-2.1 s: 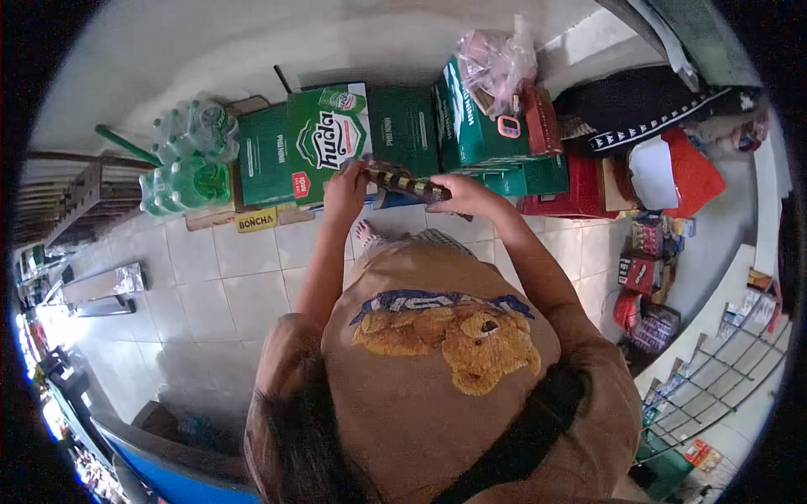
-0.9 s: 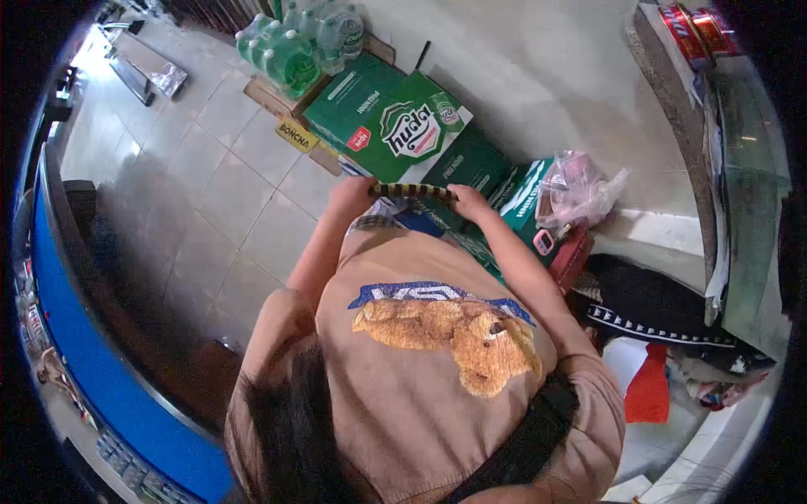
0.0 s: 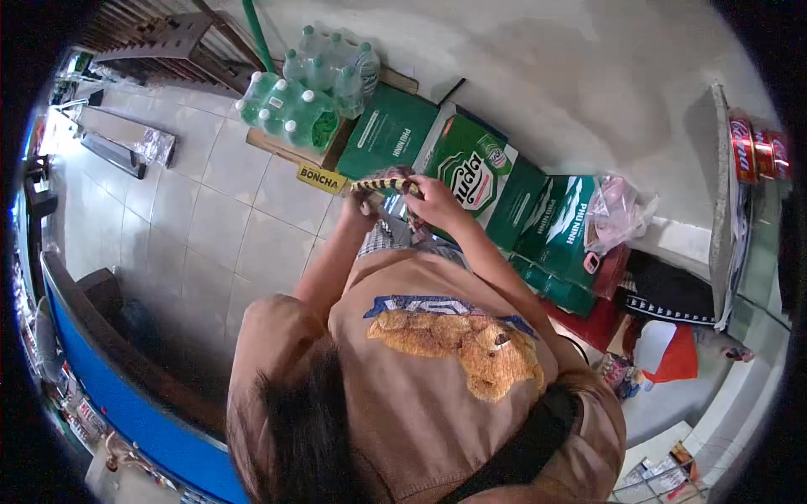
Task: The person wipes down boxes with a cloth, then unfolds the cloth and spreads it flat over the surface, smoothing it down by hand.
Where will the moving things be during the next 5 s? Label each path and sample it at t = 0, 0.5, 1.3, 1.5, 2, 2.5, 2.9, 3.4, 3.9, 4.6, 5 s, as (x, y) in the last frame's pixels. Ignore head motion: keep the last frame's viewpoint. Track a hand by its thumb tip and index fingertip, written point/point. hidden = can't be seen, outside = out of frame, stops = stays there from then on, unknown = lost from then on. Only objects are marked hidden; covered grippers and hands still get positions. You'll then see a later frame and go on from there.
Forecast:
multicolored woven cloth: (383, 188) (395, 166) (382, 156) (378, 159) (393, 117) (401, 119) (378, 143) (388, 121) (365, 205) (479, 118) (479, 120)
left hand: (364, 179)/(380, 172) (369, 147)/(391, 133) (372, 133)/(392, 145) (380, 149)/(386, 154) (388, 137)/(399, 127) (395, 142)/(400, 136) (374, 166)/(385, 160) (375, 141)/(386, 138) (365, 205)/(368, 201) (483, 122)/(482, 128) (482, 130)/(481, 132)
right hand: (405, 198)/(408, 189) (427, 227)/(434, 213) (365, 214)/(375, 210) (359, 199)/(364, 190) (444, 180)/(462, 170) (443, 179)/(464, 175) (443, 179)/(463, 174) (442, 177)/(462, 173) (444, 180)/(464, 172) (446, 181)/(465, 176) (444, 184)/(464, 179)

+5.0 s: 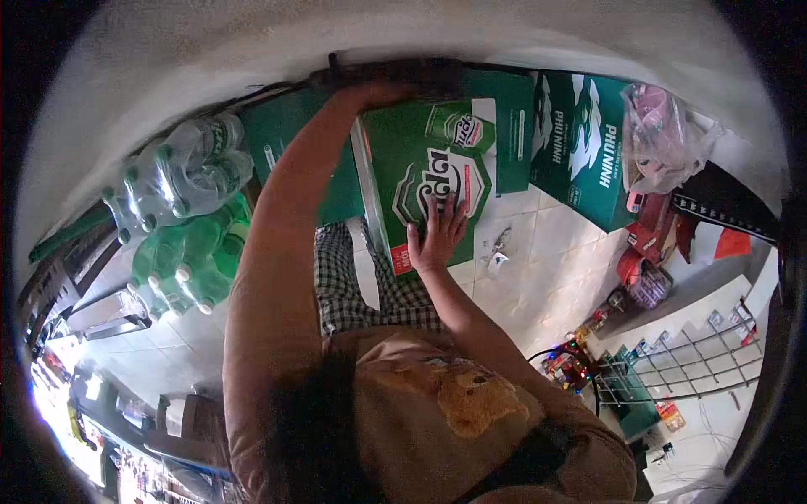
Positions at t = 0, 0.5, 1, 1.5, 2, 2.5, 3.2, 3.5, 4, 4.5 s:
multicolored woven cloth: (403, 76) (387, 80) (333, 89) (318, 315) (447, 416) (448, 492) (498, 439) (519, 427) (535, 429) (596, 358)
left hand: (417, 94)/(416, 88) (382, 87)/(391, 72) (330, 116)/(343, 104) (272, 320)/(289, 286) (403, 477)/(405, 459) outside/(406, 503) (469, 456)/(471, 436) (524, 443)/(518, 434) (553, 430)/(546, 422) (554, 368)/(558, 350)
right hand: (412, 224)/(435, 197) (414, 221)/(436, 195) (412, 224)/(435, 197) (412, 221)/(433, 195) (445, 395)/(404, 371) (501, 495)/(480, 461) (517, 443)/(523, 419) (528, 413)/(554, 398) (547, 429)/(544, 410) (587, 370)/(590, 354)

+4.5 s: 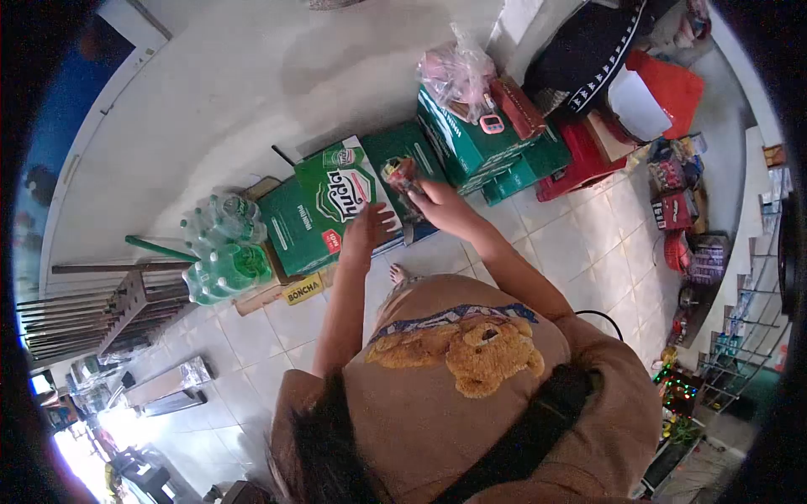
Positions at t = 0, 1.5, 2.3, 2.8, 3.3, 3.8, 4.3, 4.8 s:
multicolored woven cloth: (403, 183) (405, 209) (410, 153) (411, 192) (448, 229) (411, 218) (409, 244) (324, 309)
left hand: (366, 204)/(383, 204) (391, 213)/(395, 203) (416, 154)/(415, 143) (420, 198)/(412, 188) (440, 225)/(438, 217) (407, 231)/(394, 223) (412, 271)/(404, 244) (321, 360)/(308, 333)
right hand: (409, 199)/(405, 188) (479, 156)/(470, 146) (463, 172)/(462, 164) (462, 172)/(462, 169) (460, 173)/(462, 171) (452, 173)/(453, 171) (428, 213)/(397, 226) (336, 268)/(329, 269)

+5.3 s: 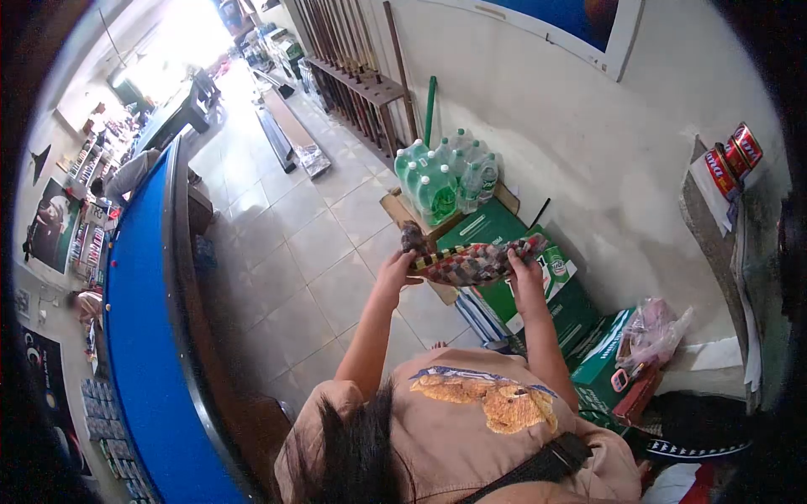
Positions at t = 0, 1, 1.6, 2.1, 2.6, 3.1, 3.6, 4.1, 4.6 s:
multicolored woven cloth: (469, 262) (513, 289) (440, 207) (431, 188) (426, 188) (409, 143) (387, 124) (429, 104) (416, 159)
left hand: (409, 250)/(418, 252) (505, 287)/(498, 283) (437, 219)/(433, 203) (414, 185)/(419, 182) (432, 191)/(431, 181) (370, 149)/(374, 142) (360, 119)/(364, 119) (399, 96)/(409, 88) (394, 148)/(402, 147)
right hand: (512, 250)/(507, 247) (515, 278)/(516, 276) (441, 198)/(437, 199) (441, 178)/(447, 162) (446, 181)/(451, 175) (440, 119)/(443, 117) (418, 125)/(421, 126) (458, 119)/(459, 114) (446, 165)/(448, 168)

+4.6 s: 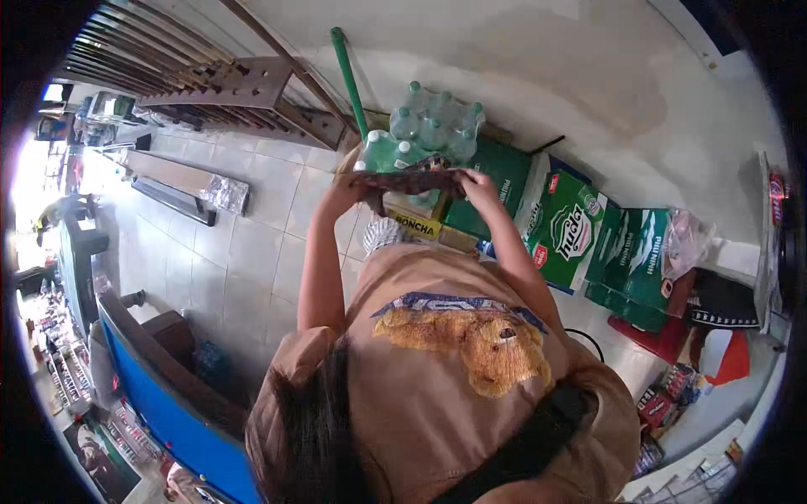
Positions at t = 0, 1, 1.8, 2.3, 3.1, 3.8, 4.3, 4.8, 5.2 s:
multicolored woven cloth: (409, 184) (376, 144) (434, 112) (454, 109) (412, 151) (520, 294) (548, 341) (572, 306) (609, 324)
left hand: (367, 186)/(375, 176) (369, 177)/(377, 152) (421, 96)/(427, 87) (462, 123)/(472, 112) (405, 137)/(417, 132) (479, 222)/(489, 220) (537, 314)/(542, 325) (565, 273)/(570, 274) (627, 280)/(624, 281)
right hand: (455, 174)/(454, 171) (365, 181)/(383, 150) (456, 146)/(465, 138) (457, 285)/(463, 286) (411, 172)/(418, 166) (565, 284)/(558, 270) (539, 352)/(552, 344) (576, 352)/(583, 345) (630, 346)/(624, 336)

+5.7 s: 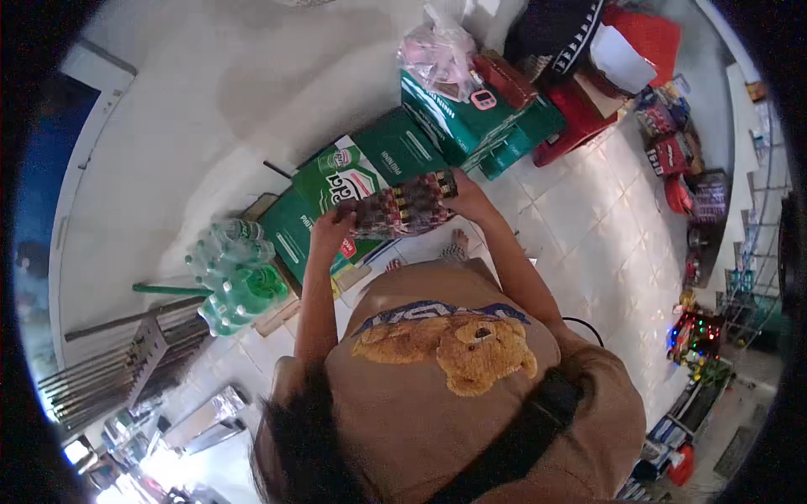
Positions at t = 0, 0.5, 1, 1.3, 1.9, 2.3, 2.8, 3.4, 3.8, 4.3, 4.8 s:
multicolored woven cloth: (400, 208) (411, 201) (364, 191) (334, 185) (330, 181) (346, 211) (308, 168) (365, 231) (309, 172) (371, 233) (328, 195)
left hand: (351, 215)/(349, 213) (374, 223)/(365, 220) (327, 199)/(314, 205) (331, 212)/(314, 205) (320, 218)/(316, 216) (358, 206)/(347, 194) (322, 167)/(312, 154) (376, 232)/(364, 214) (323, 172)/(316, 158) (384, 236)/(374, 221) (335, 202)/(324, 188)
right hand: (442, 202)/(446, 170) (445, 187)/(439, 181) (395, 164)/(392, 156) (368, 183)/(364, 169) (368, 170)/(365, 158) (370, 205)/(363, 186) (323, 165)/(322, 148) (383, 227)/(373, 210) (330, 169)/(322, 151) (395, 235)/(383, 215) (349, 203)/(330, 181)

